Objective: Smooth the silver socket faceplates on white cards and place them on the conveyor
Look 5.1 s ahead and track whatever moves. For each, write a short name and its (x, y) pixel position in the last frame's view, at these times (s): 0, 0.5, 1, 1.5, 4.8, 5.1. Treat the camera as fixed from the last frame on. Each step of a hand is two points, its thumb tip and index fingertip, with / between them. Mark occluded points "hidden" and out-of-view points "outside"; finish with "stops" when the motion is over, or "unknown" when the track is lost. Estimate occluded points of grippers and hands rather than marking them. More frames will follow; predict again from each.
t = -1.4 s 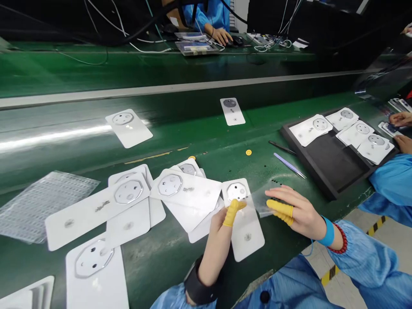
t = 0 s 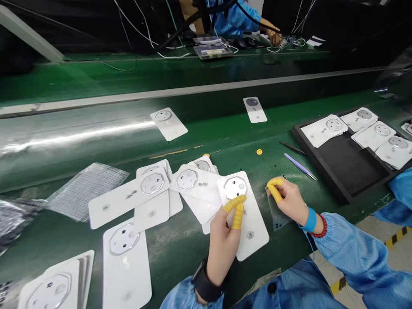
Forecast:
white card with silver faceplate: (243, 215) (257, 233) (255, 239) (257, 239) hidden hidden
white card with silver faceplate: (255, 109) (255, 109) (255, 109) (255, 109) (282, 106) (275, 96)
clear sheet of black dot stickers: (279, 204) (280, 190) stops
left hand: (243, 205)/(245, 198) (262, 222)/(255, 203) (267, 238)/(260, 213) (264, 237)/(258, 206) (215, 189)/(212, 178) (222, 182)/(221, 173)
right hand: (272, 189)/(267, 189) (266, 207)/(254, 201) (265, 228)/(254, 215) (268, 228)/(258, 216) (287, 106)/(292, 104) (270, 108)/(272, 108)

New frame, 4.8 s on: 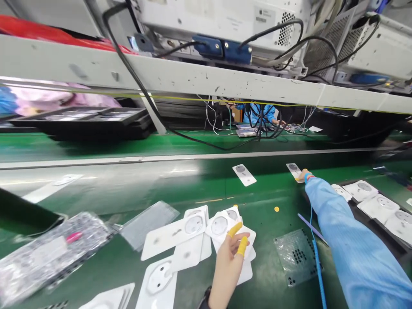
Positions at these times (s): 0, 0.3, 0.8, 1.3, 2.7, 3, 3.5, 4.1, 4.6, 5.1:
white card with silver faceplate: (295, 173) (291, 168) (249, 245) (278, 264) (278, 264) (274, 264) (279, 266) (283, 280) (256, 259) (273, 279)
clear sheet of black dot stickers: (297, 256) (297, 256) (302, 250) (288, 265) (298, 264) (298, 253) (293, 241) (293, 241) (292, 257) (296, 253)
left hand: (247, 238)/(243, 228) (253, 231)/(250, 225) (257, 246)/(254, 238) (284, 255)/(287, 261) (281, 256)/(280, 260) (276, 267)/(258, 239) (278, 278)/(271, 249) (285, 279)/(275, 254) (264, 257)/(253, 241) (282, 267)/(281, 268)
right hand: (299, 172)/(303, 171) (287, 175)/(288, 175) (302, 268)/(297, 262) (295, 268)/(288, 260) (301, 268)/(296, 269) (302, 246)/(302, 247) (285, 252)/(279, 251) (292, 274)/(281, 267) (298, 270)/(292, 250) (300, 261)/(295, 257)

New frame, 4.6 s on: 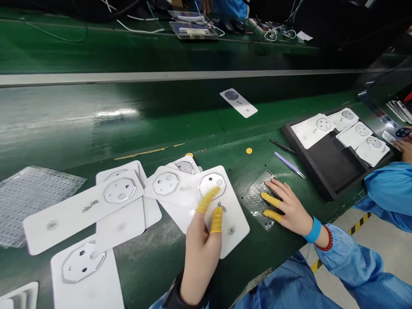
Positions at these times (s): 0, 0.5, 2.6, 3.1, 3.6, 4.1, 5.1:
white card with silver faceplate: (220, 211) (241, 223) (260, 237) (262, 248) (268, 254) (268, 254) (274, 256)
clear sheet of black dot stickers: (263, 200) (268, 195) (274, 187) stops
left hand: (228, 210)/(216, 192) (252, 212)/(251, 210) unknown
right hand: (269, 207)/(263, 192) (271, 200)/(267, 197) (260, 210)/(253, 215) (262, 233)/(256, 223) (275, 241)/(257, 217) (273, 245)/(260, 225) (286, 252)/(267, 229)

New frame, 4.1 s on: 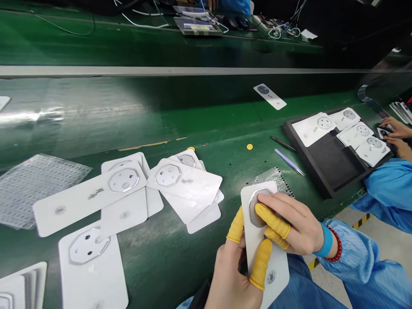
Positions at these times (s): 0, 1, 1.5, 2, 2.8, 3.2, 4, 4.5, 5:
white card with silver faceplate: (265, 243) (270, 244) (265, 243) (265, 244) (271, 251) (268, 252) (267, 252) (263, 252) (321, 129)
right hand: (270, 235)/(258, 216) (282, 241)/(264, 218) (275, 237)/(258, 218) (278, 228)/(256, 212) (278, 215)/(265, 215) (287, 232)/(259, 215) (284, 236)/(262, 216) (273, 243)/(250, 218) (327, 131)/(338, 123)

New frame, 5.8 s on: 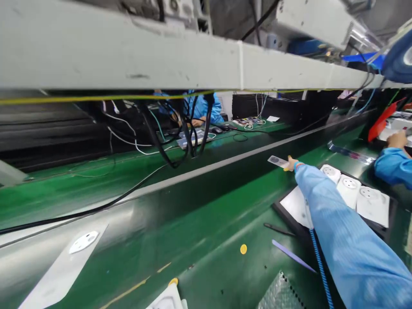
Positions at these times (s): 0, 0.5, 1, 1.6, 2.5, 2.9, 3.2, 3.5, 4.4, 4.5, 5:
white card with silver faceplate: (275, 159) (276, 155) outside outside outside outside outside outside outside outside outside
clear sheet of black dot stickers: (281, 294) (281, 294) outside outside outside stops

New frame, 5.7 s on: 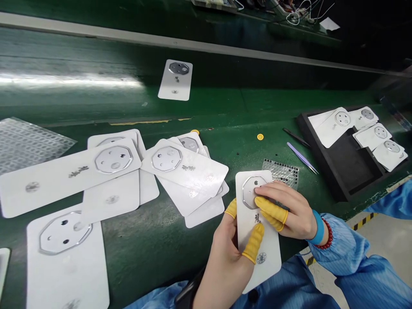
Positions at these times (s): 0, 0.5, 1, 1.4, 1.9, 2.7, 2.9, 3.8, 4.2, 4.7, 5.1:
white card with silver faceplate: (257, 227) (257, 229) (255, 229) (258, 229) (263, 227) (265, 216) (265, 218) (267, 233) stops
clear sheet of black dot stickers: (281, 176) (281, 176) (281, 176) (281, 176) (281, 176) (281, 176) (281, 176) (278, 203) (259, 198) (260, 200) (263, 178)
left hand: (267, 224)/(254, 195) (264, 225)/(252, 203) (264, 225)/(250, 200) (262, 227)/(245, 197) (267, 231)/(251, 200) (262, 225)/(245, 195) (260, 224)/(242, 192) (261, 205)/(263, 216) (269, 210)/(272, 206) (259, 211)/(256, 210) (253, 200)/(249, 195)
right hand: (265, 215)/(255, 207) (265, 227)/(254, 204) (264, 225)/(253, 204) (269, 229)/(255, 202) (274, 227)/(264, 206) (264, 208)/(270, 191) (265, 207)/(270, 192) (298, 212)/(285, 210) (279, 211)/(271, 202) (276, 214)/(263, 215) (281, 196)/(273, 194)

